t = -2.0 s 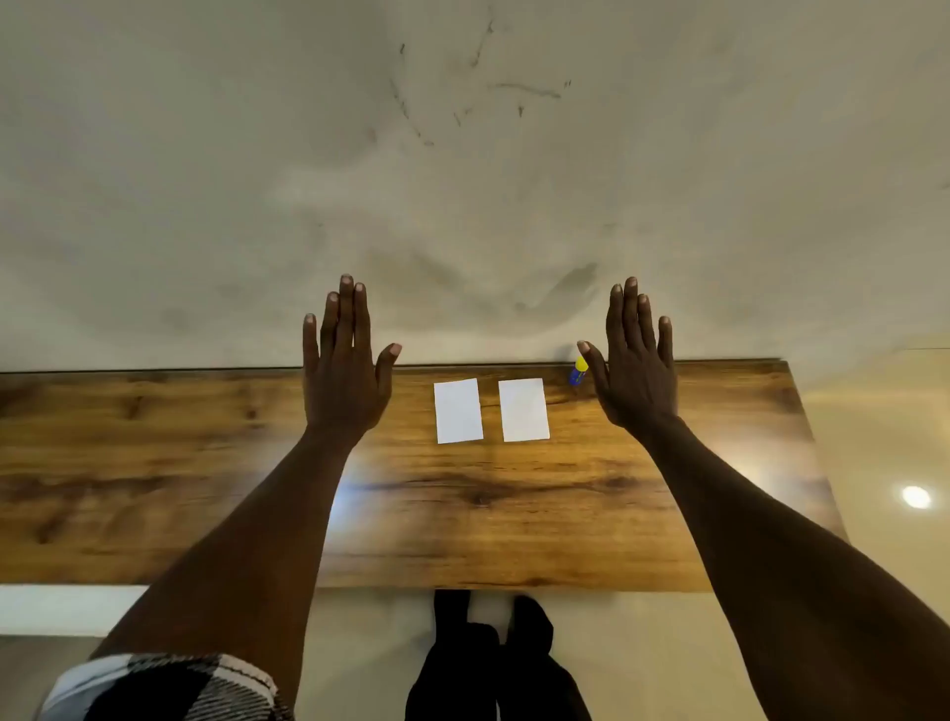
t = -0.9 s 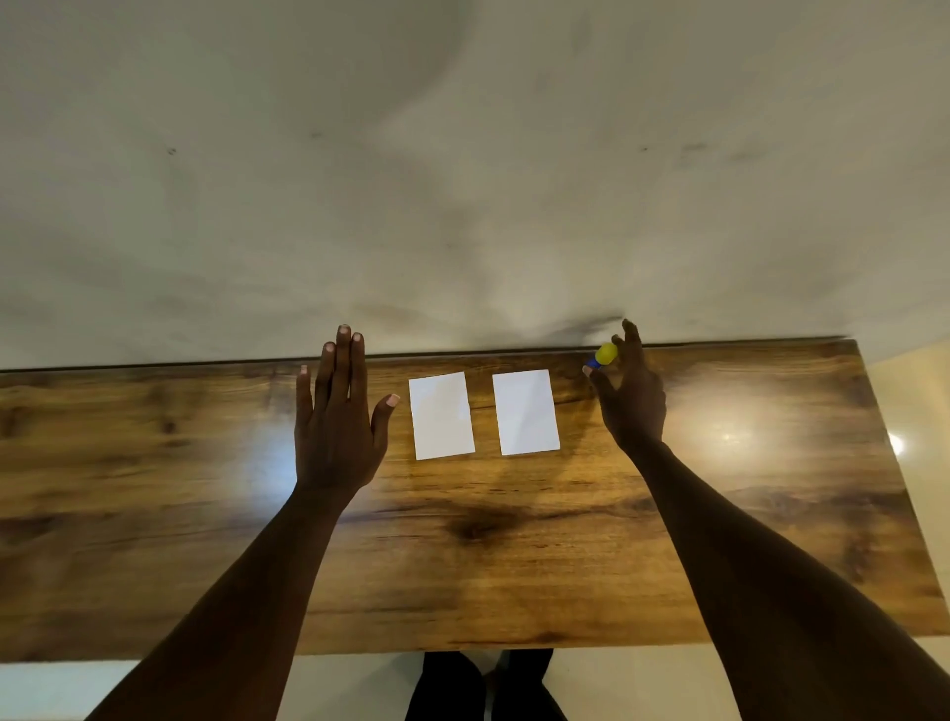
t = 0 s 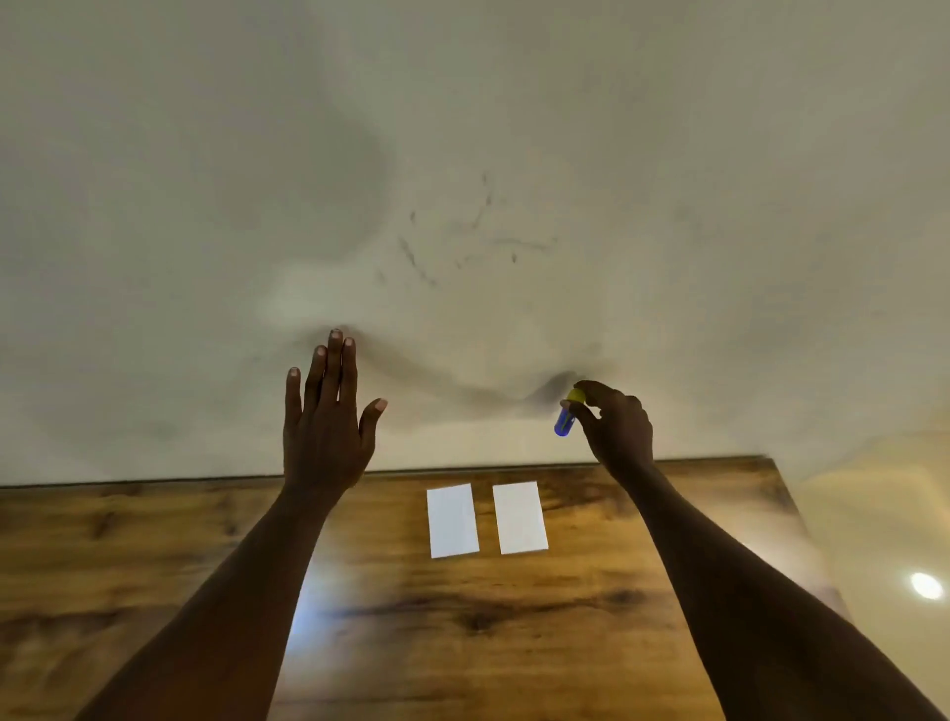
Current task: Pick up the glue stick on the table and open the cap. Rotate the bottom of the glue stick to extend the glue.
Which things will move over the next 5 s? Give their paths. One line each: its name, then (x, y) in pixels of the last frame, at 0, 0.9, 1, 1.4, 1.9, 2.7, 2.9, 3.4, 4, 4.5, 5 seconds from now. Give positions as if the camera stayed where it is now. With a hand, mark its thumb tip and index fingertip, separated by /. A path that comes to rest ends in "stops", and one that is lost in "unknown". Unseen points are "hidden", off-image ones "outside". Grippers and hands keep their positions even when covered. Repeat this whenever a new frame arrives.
blue glue stick: (567, 416) outside hidden hidden hidden hidden hidden hidden hidden hidden hidden

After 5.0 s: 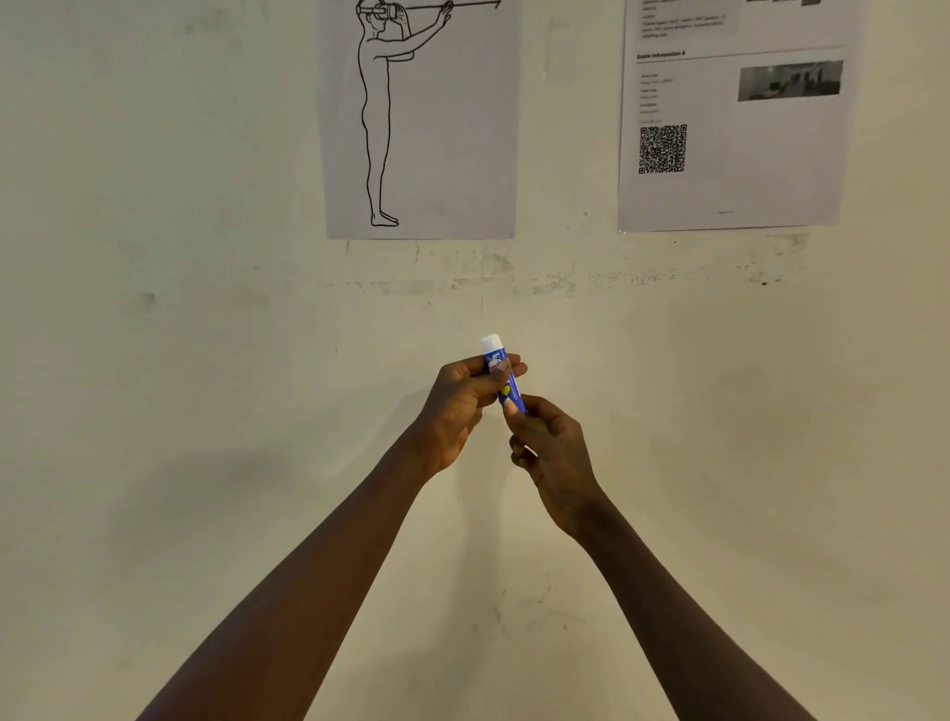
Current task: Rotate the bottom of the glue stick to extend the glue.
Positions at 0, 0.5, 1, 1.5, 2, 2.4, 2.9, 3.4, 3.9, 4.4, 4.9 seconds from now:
left hand: (504, 368)/(515, 361) (526, 370)/(541, 372) (515, 363)/(535, 363) (509, 359)/(524, 358) (513, 360)/(530, 362) (507, 356)/(524, 358) (513, 358)/(525, 360) (510, 359)/(516, 357) (504, 373)/(524, 376) (501, 353)/(500, 356) (505, 369)/(525, 367)
right hand: (508, 403)/(499, 404) (527, 406)/(505, 410) (528, 391)/(505, 408) (515, 393)/(505, 401) (523, 400)/(496, 410) (532, 393)/(505, 403) (528, 392)/(505, 410) (504, 389)/(495, 399) (506, 406)/(486, 421) (502, 384)/(497, 405) (521, 396)/(496, 418)

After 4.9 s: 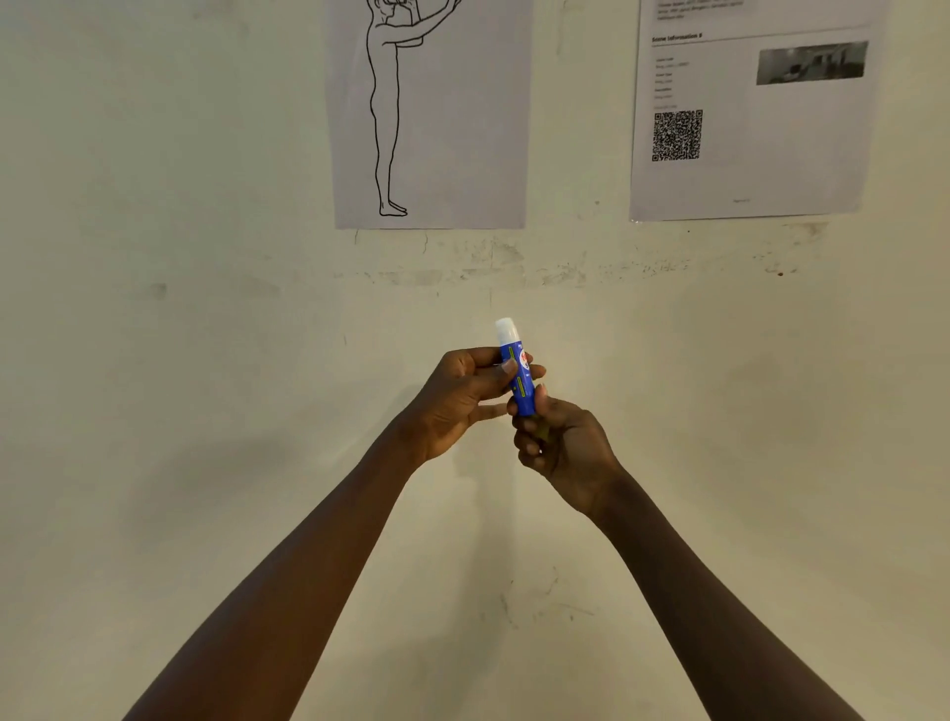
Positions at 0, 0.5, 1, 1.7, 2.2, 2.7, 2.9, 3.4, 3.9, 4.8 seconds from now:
blue glue stick: (517, 369) (514, 365) (513, 360) (505, 357) (505, 364) (523, 347) (517, 350) (514, 358) (516, 365) (520, 459)
yellow glue stick cap: (538, 410) (537, 419) (535, 427) (533, 432) hidden hidden hidden (538, 431) (542, 465) (548, 523)
left hand: (514, 360)/(534, 359) (522, 353)/(541, 356) (519, 347)/(541, 348) (508, 343)/(535, 345) (514, 353)/(534, 355) (514, 344)/(522, 343) (513, 344)/(519, 344) (509, 345)/(532, 345) (529, 353)/(544, 357) (539, 460)/(552, 462)
right hand: (530, 387)/(505, 410) (518, 393)/(504, 417) (526, 385)/(507, 401) (531, 386)/(503, 402) (518, 394)/(495, 413) (534, 377)/(512, 392) (526, 380)/(506, 405) (538, 380)/(504, 402) (527, 396)/(504, 421) (538, 477)/(524, 479)

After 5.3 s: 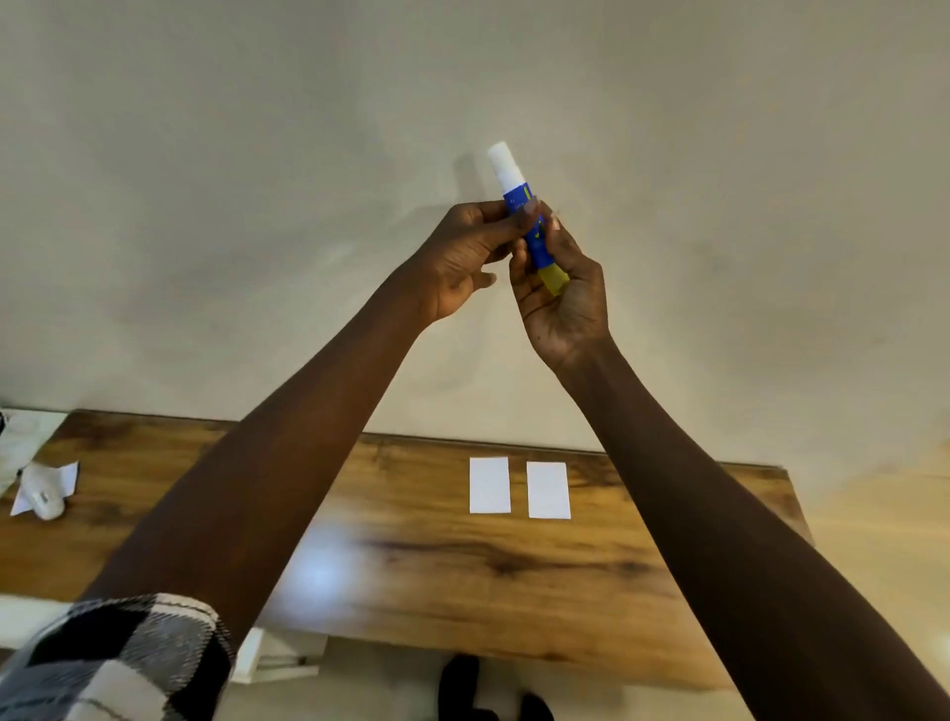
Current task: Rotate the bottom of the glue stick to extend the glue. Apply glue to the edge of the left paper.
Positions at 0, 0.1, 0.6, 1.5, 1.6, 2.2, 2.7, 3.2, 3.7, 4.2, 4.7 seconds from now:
blue glue stick: (521, 207) (519, 242) (514, 400) (508, 453) (510, 456) (504, 458) (497, 469) (486, 478) (474, 480) (471, 479) (489, 469)
yellow glue stick cap: (552, 278) (548, 307) (535, 435) (531, 463) (531, 462) hidden hidden hidden hidden hidden hidden
left hand: (538, 206)/(547, 216) (532, 252)/(542, 255) (489, 414)/(482, 398) (471, 482)/(464, 452) (471, 484)/(466, 454) (472, 515)/(466, 484) (467, 505)/(466, 485) stops
right hand: (539, 224)/(533, 208) (534, 266)/(530, 250) (524, 408)/(521, 394) (504, 454)/(513, 448) (504, 454)/(514, 449) (492, 459)/(502, 451) (477, 468)/(485, 463) (469, 479)/(477, 470) (460, 483)/(465, 473) (458, 481)/(462, 474) (476, 471)/(481, 461)

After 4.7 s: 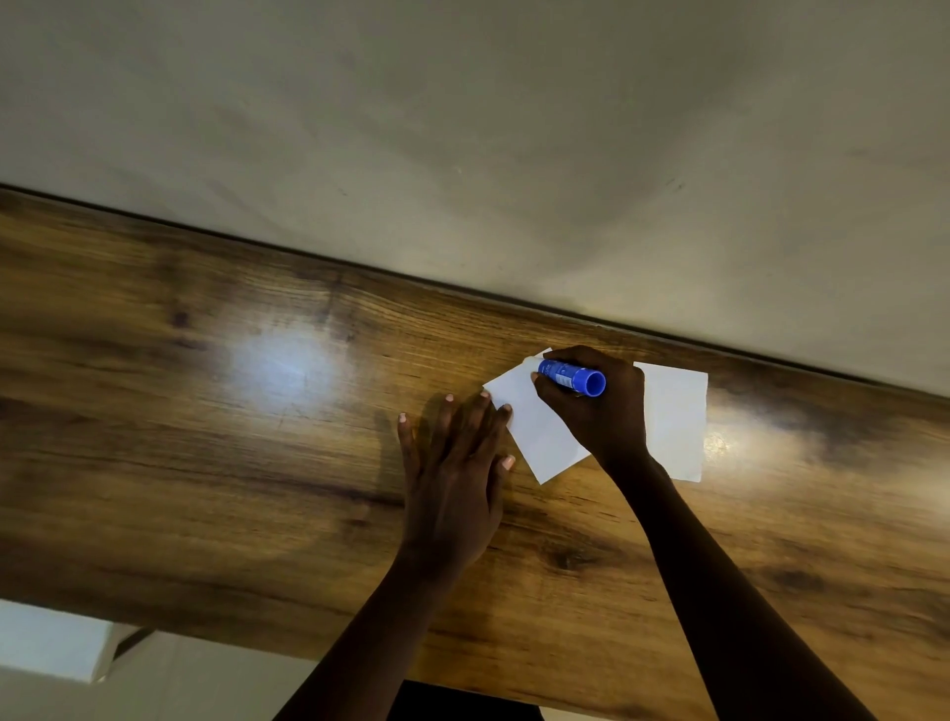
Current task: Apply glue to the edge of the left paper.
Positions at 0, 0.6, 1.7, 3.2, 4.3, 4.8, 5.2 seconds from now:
blue glue stick: (566, 375) (585, 363) (634, 389) (542, 410) (623, 395) (642, 381) (649, 390)
left hand: (504, 451)/(499, 399) (502, 447)/(501, 402) (539, 456)/(528, 377) (540, 485)/(522, 406) (534, 478)/(523, 396) (526, 437)/(553, 379) (546, 461)/(535, 384)
right hand: (539, 374)/(549, 355) (558, 360)/(571, 346) (601, 383)/(612, 369) (520, 417)/(532, 388) (595, 393)/(613, 376) (610, 380)/(624, 368) (617, 385)/(625, 374)

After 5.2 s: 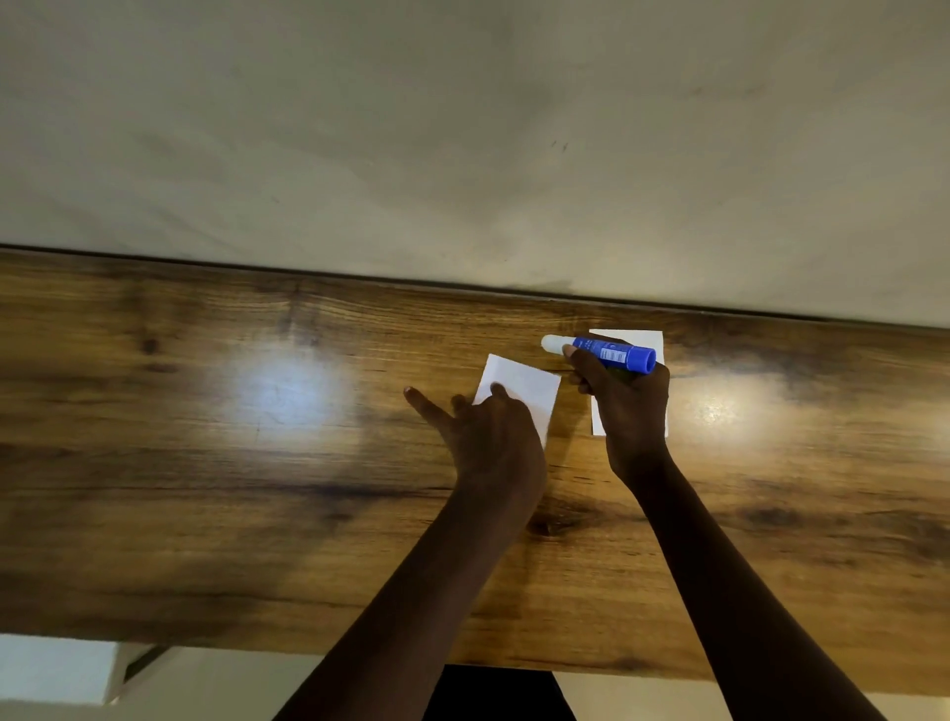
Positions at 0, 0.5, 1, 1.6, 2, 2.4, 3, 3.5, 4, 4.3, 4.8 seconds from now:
blue glue stick: (601, 352) (577, 381) (520, 381) (551, 373) (579, 364) (610, 356) (626, 376) (613, 375) (505, 403) (489, 406) (511, 400)
small white paper: (514, 409) (529, 418) (528, 418) (526, 416) (527, 415) (525, 415) (514, 444) (511, 410) stops
left hand: (514, 434)/(495, 363) (507, 460)/(518, 375) (515, 454)/(513, 382) (519, 458)/(518, 375) (518, 463)/(517, 374) (521, 455)/(509, 372) (499, 478)/(492, 446) (487, 470)/(479, 426) (490, 501)/(479, 447) (492, 506)/(482, 468) (496, 497)/(480, 441)
right hand: (570, 352)/(578, 341) (547, 381)/(557, 368) (498, 390)/(508, 362) (529, 379)/(539, 355) (556, 367)/(570, 345) (579, 354)/(592, 343) (593, 371)/(605, 356) (583, 369)/(595, 354) (478, 411)/(487, 383) (468, 416)/(474, 387) (490, 410)/(497, 380)

